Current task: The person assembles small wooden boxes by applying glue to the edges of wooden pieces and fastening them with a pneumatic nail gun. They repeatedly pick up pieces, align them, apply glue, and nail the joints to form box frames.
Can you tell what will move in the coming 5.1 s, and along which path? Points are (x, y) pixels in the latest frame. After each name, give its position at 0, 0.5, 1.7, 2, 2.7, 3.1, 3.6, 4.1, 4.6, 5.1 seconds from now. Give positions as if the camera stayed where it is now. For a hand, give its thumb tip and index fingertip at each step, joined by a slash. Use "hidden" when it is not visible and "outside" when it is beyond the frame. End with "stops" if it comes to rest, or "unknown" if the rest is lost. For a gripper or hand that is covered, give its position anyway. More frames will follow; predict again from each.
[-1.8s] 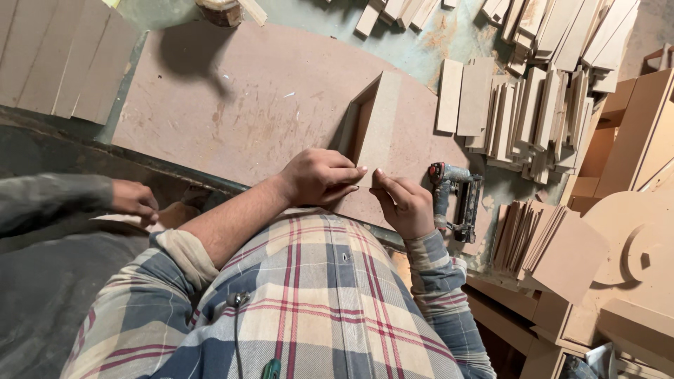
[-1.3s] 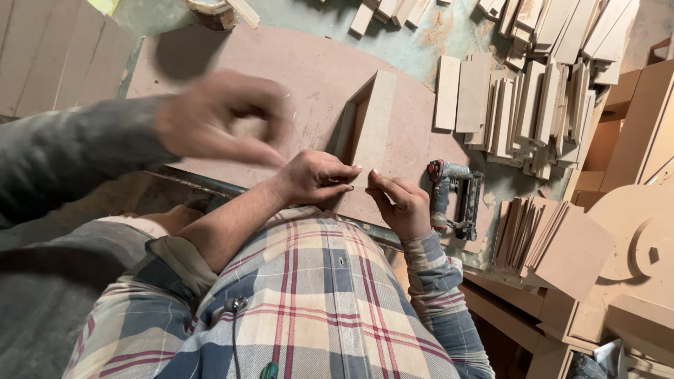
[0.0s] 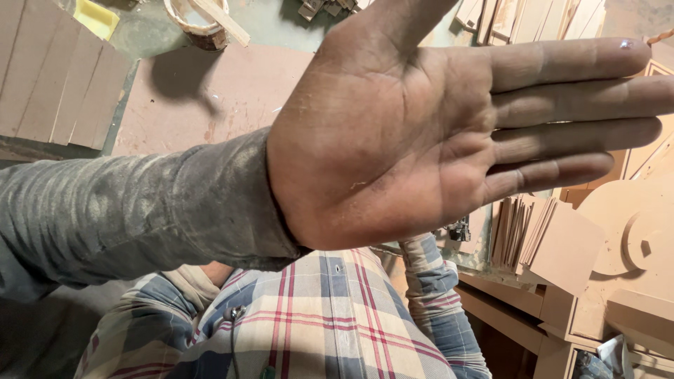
small square wooden box: hidden hidden (358, 139) (362, 138) (361, 138) (362, 140) (363, 136) (362, 138) (351, 139) (316, 134)
pneumatic nail gun with red cap: (457, 225) (442, 196) (426, 241) (434, 240) (427, 232) (418, 230) (412, 224) (406, 223) (431, 220) (424, 194)
left hand: outside/(611, 61) outside/(527, 27) (353, 193)/(349, 184) (353, 196)/(353, 183) (354, 195)/(351, 185) (352, 195)/(356, 183) (342, 198)/(362, 179) (344, 199)/(363, 177) (338, 197)/(345, 172) (287, 148)/(278, 123)
right hand: (376, 189)/(394, 160) (423, 210)/(452, 188) (440, 218)/(426, 243) (438, 219)/(426, 244) (438, 221)/(424, 240) (433, 221)/(420, 242) (433, 216)/(419, 234) (423, 214)/(414, 234) (450, 212)/(432, 222) (373, 196)/(389, 172)

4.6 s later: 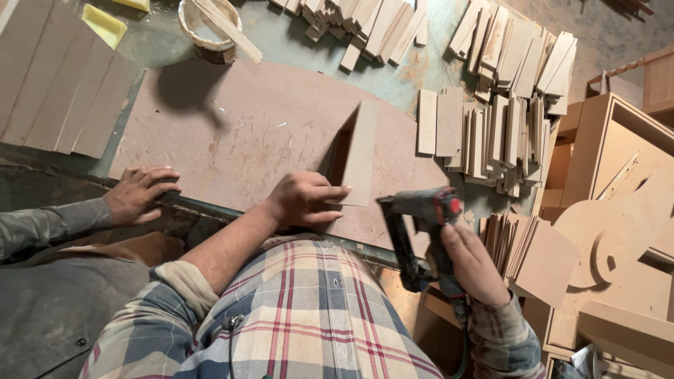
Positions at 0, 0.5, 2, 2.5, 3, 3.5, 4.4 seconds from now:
small square wooden box: (352, 156) (317, 152) (337, 145) (338, 145) (337, 137) stops
pneumatic nail gun with red cap: (427, 234) (418, 212) (418, 212) (418, 212) (410, 231) (396, 217) (392, 212)
left hand: (337, 211)/(345, 187) (288, 164)/(280, 140) (318, 191)/(323, 182) (325, 193)/(322, 183) (331, 186)/(325, 174) (333, 188)/(327, 178) (329, 194)/(328, 177)
right hand: (444, 227)/(427, 237) (368, 214)/(384, 191) (336, 199)/(338, 181) (371, 203)/(392, 185) (414, 221)/(407, 228) (401, 212)/(401, 234) (398, 207)/(403, 232)

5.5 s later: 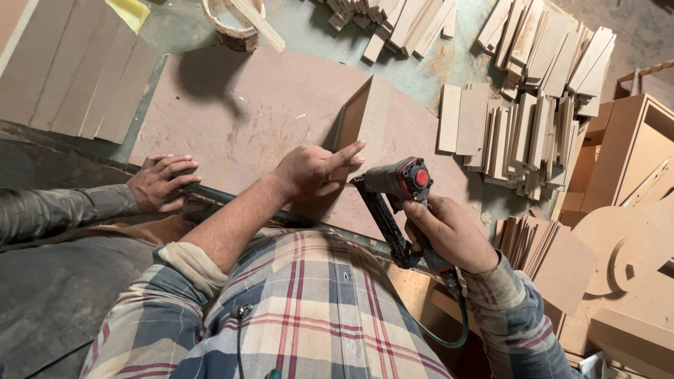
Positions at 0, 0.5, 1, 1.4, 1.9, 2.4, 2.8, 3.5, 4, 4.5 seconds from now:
small square wooden box: (361, 131) (360, 130) (349, 144) (354, 131) (342, 123) stops
pneumatic nail gun with red cap: (402, 208) (423, 209) (429, 216) (436, 216) stops
left hand: (337, 182)/(364, 141) (339, 177)/(358, 145) (330, 150)/(366, 108) (348, 114)/(380, 97) (345, 139)/(330, 95) (341, 159)/(338, 132) (337, 179)/(341, 169) (340, 179)/(341, 168) (337, 187)/(339, 172) (336, 187)/(339, 164)
right hand: (408, 202)/(414, 227) (434, 205)/(432, 224) (401, 212)/(424, 191) (357, 183)/(378, 164) (346, 184)/(364, 171) (351, 181)/(354, 169) (351, 183)/(352, 171) (350, 184)/(352, 173) (349, 188)/(347, 175) (348, 184)/(352, 180)

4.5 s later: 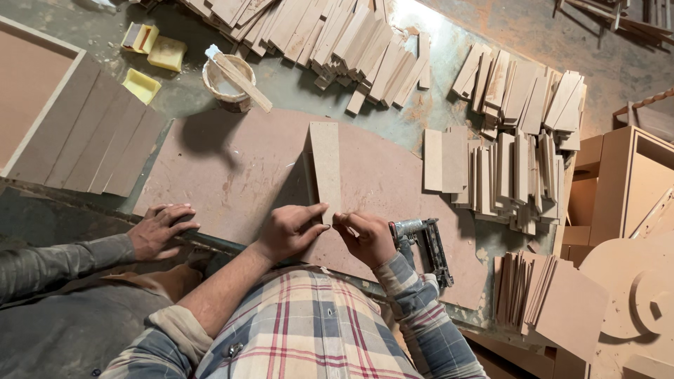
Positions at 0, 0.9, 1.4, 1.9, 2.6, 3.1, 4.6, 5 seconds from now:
small square wooden box: (322, 173) (356, 176) (359, 174) (357, 174) (366, 172) (363, 169) stops
pneumatic nail gun with red cap: (420, 248) (420, 248) (420, 245) (417, 259) (418, 249) (414, 242) (406, 239) (408, 238)
left hand: (325, 227)/(325, 206) (343, 221)/(347, 214) (348, 218)/(349, 212) (346, 221)/(348, 212) (358, 216)/(360, 210) (358, 215)/(358, 210) (350, 226)/(361, 205) (353, 224)/(364, 191)
right hand: (335, 224)/(338, 219) (355, 223)/(358, 218) (390, 242)/(411, 224) (413, 252)/(416, 254) (432, 237)/(427, 265) (424, 233)/(425, 260) (417, 227)/(417, 255) (418, 225)/(419, 253)

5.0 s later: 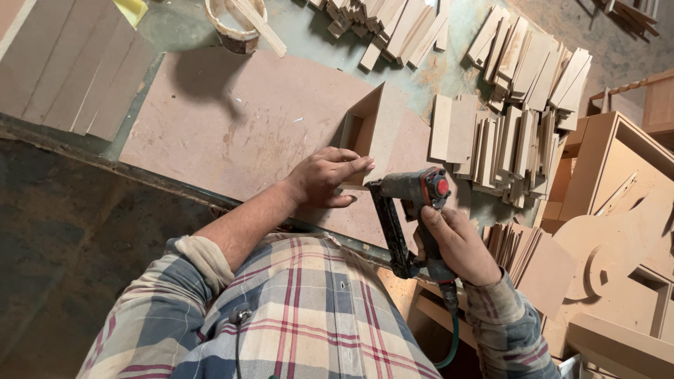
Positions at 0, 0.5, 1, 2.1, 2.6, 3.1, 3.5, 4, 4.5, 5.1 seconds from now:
small square wooden box: (372, 135) (326, 135) (369, 143) (377, 140) (375, 138) (378, 141) (380, 143) (378, 141) stops
pneumatic nail gun with red cap: (415, 219) (428, 213) (424, 218) (424, 218) (424, 218) (424, 218) (409, 219) (394, 239) (421, 224) (416, 222)
left hand: (353, 195)/(372, 162) (300, 158)/(280, 123) (326, 178)/(327, 157) (349, 208)/(361, 176) (356, 189)/(361, 177) (358, 184)/(355, 183) (362, 185)/(351, 188) (361, 183)/(353, 185) (358, 185)/(360, 182) (359, 186)/(361, 182)
right hand: (429, 208)/(422, 235) (413, 212)/(433, 206) (368, 194)/(375, 180) (364, 193)/(369, 182) (367, 192)/(368, 176) (373, 195)/(369, 179) (385, 227)/(414, 211) (399, 227)/(392, 237) (441, 214)/(424, 242) (433, 212)/(421, 239)

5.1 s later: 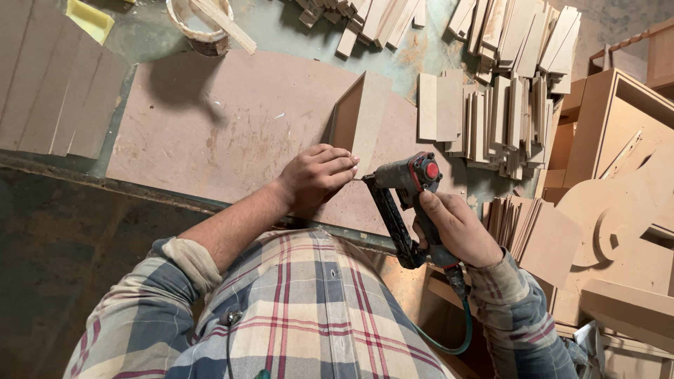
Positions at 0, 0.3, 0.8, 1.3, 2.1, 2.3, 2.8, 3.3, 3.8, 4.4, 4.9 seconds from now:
small square wooden box: (359, 126) (361, 126) (358, 125) (354, 124) (314, 144) (305, 158) outside outside outside outside hidden
pneumatic nail gun with red cap: (409, 205) (411, 206) (409, 204) (402, 200) (417, 189) (417, 189) (417, 189) (417, 189) (417, 189) (417, 189) (402, 201)
left hand: (350, 175)/(351, 170) (350, 176)/(353, 167) (350, 171)/(358, 154) (352, 168)/(361, 150) (288, 164)/(277, 132) (263, 174)/(260, 134) outside outside outside outside (261, 212)/(269, 211)
right hand: (425, 193)/(417, 221) (428, 192)/(417, 221) (426, 189)/(414, 215) (417, 187)/(408, 212) (382, 182)/(389, 170) (372, 166)/(364, 167) (218, 72)/(208, 81) (54, 26)/outside (51, 12)/outside (155, 67)/(132, 46) (387, 224)/(382, 224)

